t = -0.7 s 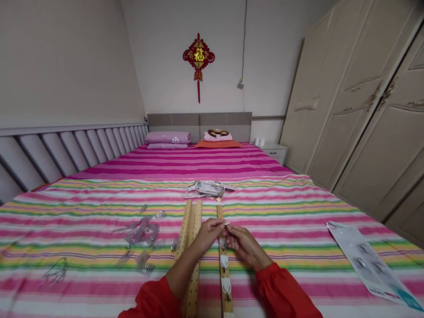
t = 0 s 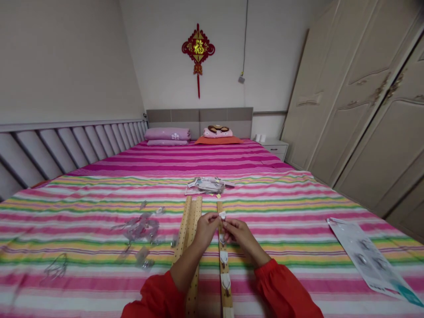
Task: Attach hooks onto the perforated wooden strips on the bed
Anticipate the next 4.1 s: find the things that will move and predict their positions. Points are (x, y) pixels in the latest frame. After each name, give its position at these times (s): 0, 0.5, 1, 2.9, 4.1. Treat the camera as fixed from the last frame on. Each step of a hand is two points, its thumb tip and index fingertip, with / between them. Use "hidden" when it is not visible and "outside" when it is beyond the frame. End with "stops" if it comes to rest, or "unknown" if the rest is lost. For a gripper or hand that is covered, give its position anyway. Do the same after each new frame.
white adhesive hook: (223, 216) (224, 219) (222, 223) (222, 233) (222, 233)
wooden strip with white hooks: (223, 250) (223, 250) (223, 250) (224, 252) (228, 265)
right hand: (221, 221)/(222, 226) (225, 216)/(227, 220) (223, 221)/(227, 226) (229, 231)/(227, 234) (236, 252)/(231, 252)

